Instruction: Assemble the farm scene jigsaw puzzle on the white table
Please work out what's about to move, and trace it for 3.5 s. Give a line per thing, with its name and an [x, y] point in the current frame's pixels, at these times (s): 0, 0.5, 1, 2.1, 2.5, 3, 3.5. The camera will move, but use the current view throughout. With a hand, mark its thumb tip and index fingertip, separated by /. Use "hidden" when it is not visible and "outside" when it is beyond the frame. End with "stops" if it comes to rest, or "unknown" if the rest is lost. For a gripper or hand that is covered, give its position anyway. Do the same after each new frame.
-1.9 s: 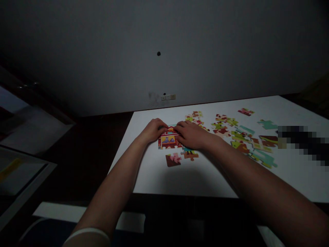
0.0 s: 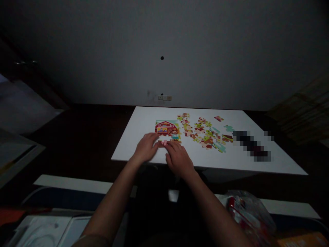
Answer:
left hand: [159, 140]/[161, 134] [164, 148]/[162, 142] [164, 149]/[164, 141] [161, 139]/[163, 138] [161, 141]/[161, 138] [160, 141]/[161, 140] [161, 142]/[163, 137]
right hand: [169, 155]/[164, 145] [173, 157]/[166, 150] [180, 161]/[173, 159] [195, 153]/[192, 154] [194, 152]/[192, 153] [201, 149]/[199, 145] [202, 152]/[199, 145]

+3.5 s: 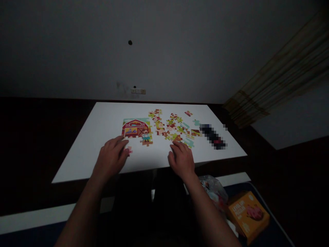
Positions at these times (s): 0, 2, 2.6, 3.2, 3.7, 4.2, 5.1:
brown corner puzzle piece with pink pig: [127, 150] hidden [122, 154] [123, 154] [122, 156] [127, 153] hidden
pink and brown edge puzzle piece: [189, 113] hidden [153, 140] [130, 154] [130, 156] [133, 151] hidden
left hand: [127, 150]/[130, 142] [127, 150]/[129, 139] [115, 153]/[121, 143] [122, 160]/[125, 149] [123, 164]/[130, 155] [130, 154]/[135, 146] [135, 149]/[142, 143]

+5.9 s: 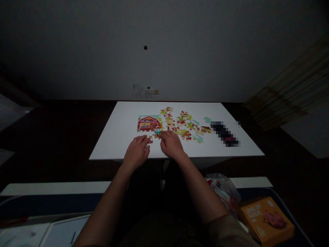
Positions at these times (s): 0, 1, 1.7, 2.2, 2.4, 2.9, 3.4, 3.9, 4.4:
brown corner puzzle piece with pink pig: [146, 141] hidden hidden hidden hidden hidden hidden hidden [134, 146]
lime green and tan puzzle piece: [194, 134] [194, 134] [189, 135] [182, 135] [166, 137] [150, 133] [148, 136] [149, 136] [150, 134]
left hand: [149, 147]/[154, 139] [148, 150]/[152, 143] [147, 150]/[150, 143] [146, 151]/[150, 144] [146, 151]/[149, 144] [144, 152]/[148, 146] [144, 152]/[146, 146] [148, 152]/[149, 143] [158, 146]/[157, 136]
right hand: [164, 141]/[158, 135] [167, 139]/[163, 135] [186, 137]/[188, 133] [187, 138]/[183, 134] [175, 140]/[168, 132] [152, 132]/[150, 127] [150, 133]/[144, 129] [160, 133]/[154, 131] [161, 139]/[156, 135]

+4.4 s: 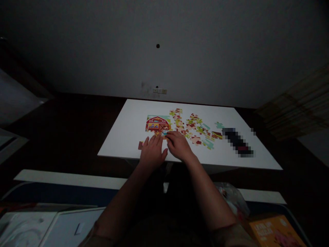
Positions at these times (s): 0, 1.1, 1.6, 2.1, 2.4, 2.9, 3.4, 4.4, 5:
brown corner puzzle piece with pink pig: [141, 145] [141, 145] [149, 147] [149, 146] [153, 144] [153, 143] [147, 143] stops
left hand: [166, 149]/[166, 138] [168, 149]/[166, 138] [155, 149]/[155, 135] [152, 150]/[154, 143] [156, 148]/[157, 141] [157, 147]/[159, 142] [165, 156]/[167, 146] [168, 156]/[168, 147] [168, 156]/[168, 144]

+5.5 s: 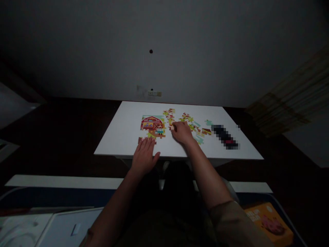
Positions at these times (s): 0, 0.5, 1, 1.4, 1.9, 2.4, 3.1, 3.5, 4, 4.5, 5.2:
cream and red-brown patched puzzle piece: [173, 128] [166, 133] [159, 140] [163, 139] [180, 138] [183, 139] [188, 140] [188, 139] [186, 138] stops
left hand: [159, 152]/[158, 140] [158, 153]/[157, 141] [157, 153]/[155, 141] [158, 153]/[158, 141] [158, 152]/[158, 141] [158, 151]/[158, 141] [160, 146]/[159, 141] stops

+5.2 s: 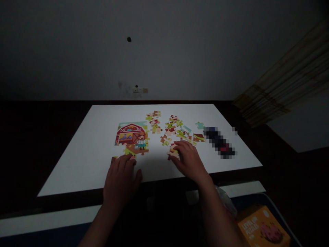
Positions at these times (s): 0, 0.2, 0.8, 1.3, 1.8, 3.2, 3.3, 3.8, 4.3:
cream and red-brown patched puzzle piece: [173, 155] [174, 154] [180, 149] [182, 153] [182, 153] [179, 159] [179, 156] stops
right hand: [173, 157]/[172, 149] [177, 153]/[176, 153] [182, 150]/[181, 146] [206, 152]/[201, 149] [195, 156]/[194, 152] [184, 167]/[180, 161] [185, 163]/[181, 158] [186, 132]/[186, 125] [193, 129]/[190, 122]

